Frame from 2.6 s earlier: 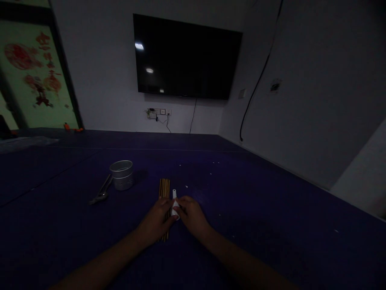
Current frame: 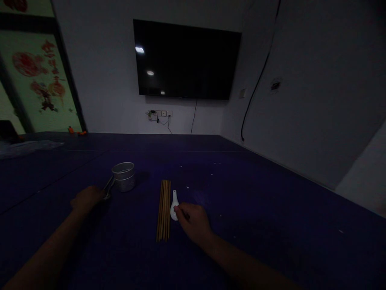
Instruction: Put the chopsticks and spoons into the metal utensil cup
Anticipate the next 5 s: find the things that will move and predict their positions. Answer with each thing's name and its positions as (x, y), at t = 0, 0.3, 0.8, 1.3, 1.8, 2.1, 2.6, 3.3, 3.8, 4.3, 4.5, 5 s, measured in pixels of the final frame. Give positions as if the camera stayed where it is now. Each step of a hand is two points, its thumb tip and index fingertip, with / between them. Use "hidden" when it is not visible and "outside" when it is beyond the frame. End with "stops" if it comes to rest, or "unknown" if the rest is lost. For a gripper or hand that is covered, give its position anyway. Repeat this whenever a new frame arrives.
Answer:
slim metal spoon: (106, 186) (106, 186) (97, 180) (157, 180) (188, 201) (193, 200) (193, 195) (196, 181) (186, 198) stops
left hand: (109, 189)/(98, 196) (108, 191)/(98, 199) (98, 186)/(95, 195) (147, 190)/(147, 193) (174, 216)/(180, 212) (173, 217)/(178, 208) (172, 216)/(181, 208) (173, 211)/(175, 199) (173, 212)/(175, 202) stops
right hand: (175, 206)/(177, 220) (176, 207)/(178, 219) (176, 207)/(178, 220) (176, 207)/(172, 207) (179, 206)/(172, 210) (185, 201)/(177, 207) (184, 200)/(178, 201) (190, 193)/(185, 190) (185, 201)/(182, 198) (183, 202)/(181, 211) (182, 203)/(180, 210) (183, 206)/(182, 210)

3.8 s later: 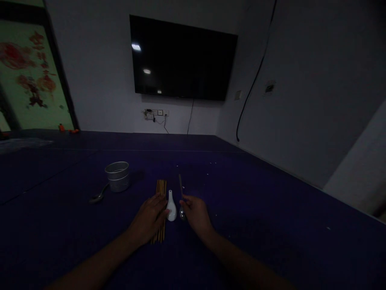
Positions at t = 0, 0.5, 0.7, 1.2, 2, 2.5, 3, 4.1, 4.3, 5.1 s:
right hand: (181, 200)/(178, 198) (179, 202)/(177, 211) (177, 203)/(176, 210) (179, 206)/(178, 210) (179, 207)/(177, 212) (178, 208)/(176, 211) stops

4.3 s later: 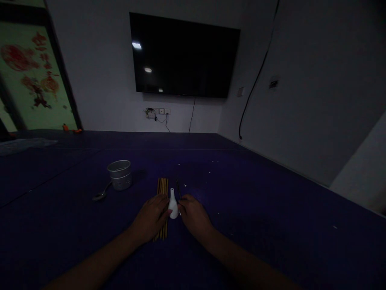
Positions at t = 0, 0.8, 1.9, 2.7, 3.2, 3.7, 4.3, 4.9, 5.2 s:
left hand: (171, 212)/(173, 202) (171, 212)/(173, 202) (171, 213)/(173, 202) (171, 212)/(173, 202) (171, 212)/(174, 202) (171, 211)/(173, 200) (153, 196)/(149, 202) (109, 185)/(100, 189) (109, 187)/(100, 193)
right hand: (180, 205)/(175, 208) (180, 205)/(176, 208) (179, 205)/(176, 208) (178, 207)/(175, 208) (176, 210)/(175, 210) (176, 209)/(174, 208) (177, 204)/(174, 210) (176, 206)/(175, 215) (174, 207)/(175, 218)

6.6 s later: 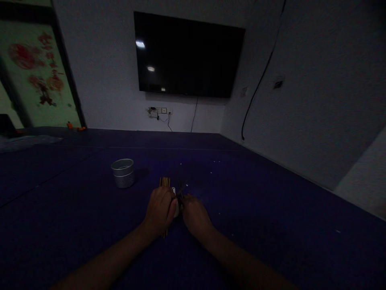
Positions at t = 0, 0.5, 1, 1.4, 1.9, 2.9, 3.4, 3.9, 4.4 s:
large metal spoon: (179, 192) (178, 196) (186, 197) (191, 197) (187, 197) (184, 197) (182, 195) (196, 182) (192, 198)
left hand: (174, 200)/(176, 200) (173, 202)/(175, 204) (176, 209)/(179, 207) (184, 221)/(180, 206) (182, 218)/(180, 208) (182, 214)/(176, 209) (181, 216)/(177, 212) (175, 202)/(175, 206) (172, 197)/(172, 201)
right hand: (185, 206)/(177, 204) (179, 202)/(173, 196) (181, 203)/(174, 208) (187, 202)/(179, 204) (184, 201)/(177, 205) (181, 199)/(179, 208) (178, 202)/(178, 211) (193, 186)/(193, 197) (191, 196)/(193, 204)

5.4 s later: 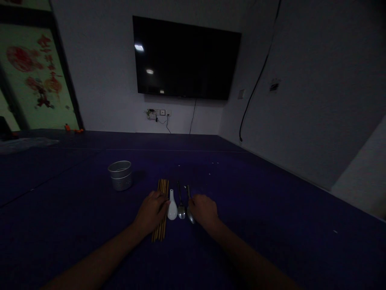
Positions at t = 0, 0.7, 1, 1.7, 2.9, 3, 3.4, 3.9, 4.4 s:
metal utensil cup: (121, 176) (121, 176) (121, 176) (121, 176) (179, 195) (186, 190) (205, 182) stops
left hand: (170, 203)/(171, 205) (169, 202)/(171, 205) (170, 202)/(171, 206) (162, 194)/(165, 189) (169, 209)/(174, 206) (173, 209)/(177, 202) (161, 194)/(159, 201) (160, 197)/(156, 205) (159, 197)/(156, 206)
right hand: (191, 200)/(193, 206) (190, 199)/(190, 202) (189, 199)/(188, 200) (178, 204)/(177, 207) (179, 204)/(188, 177) (183, 197)/(193, 177) (195, 187)/(208, 177) (195, 189)/(208, 177) (191, 199)/(187, 187)

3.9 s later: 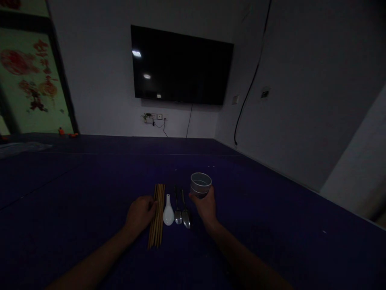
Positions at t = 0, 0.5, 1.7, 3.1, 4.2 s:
right hand: (192, 193)/(205, 181) (188, 204)/(184, 191) (179, 217)/(168, 218) stops

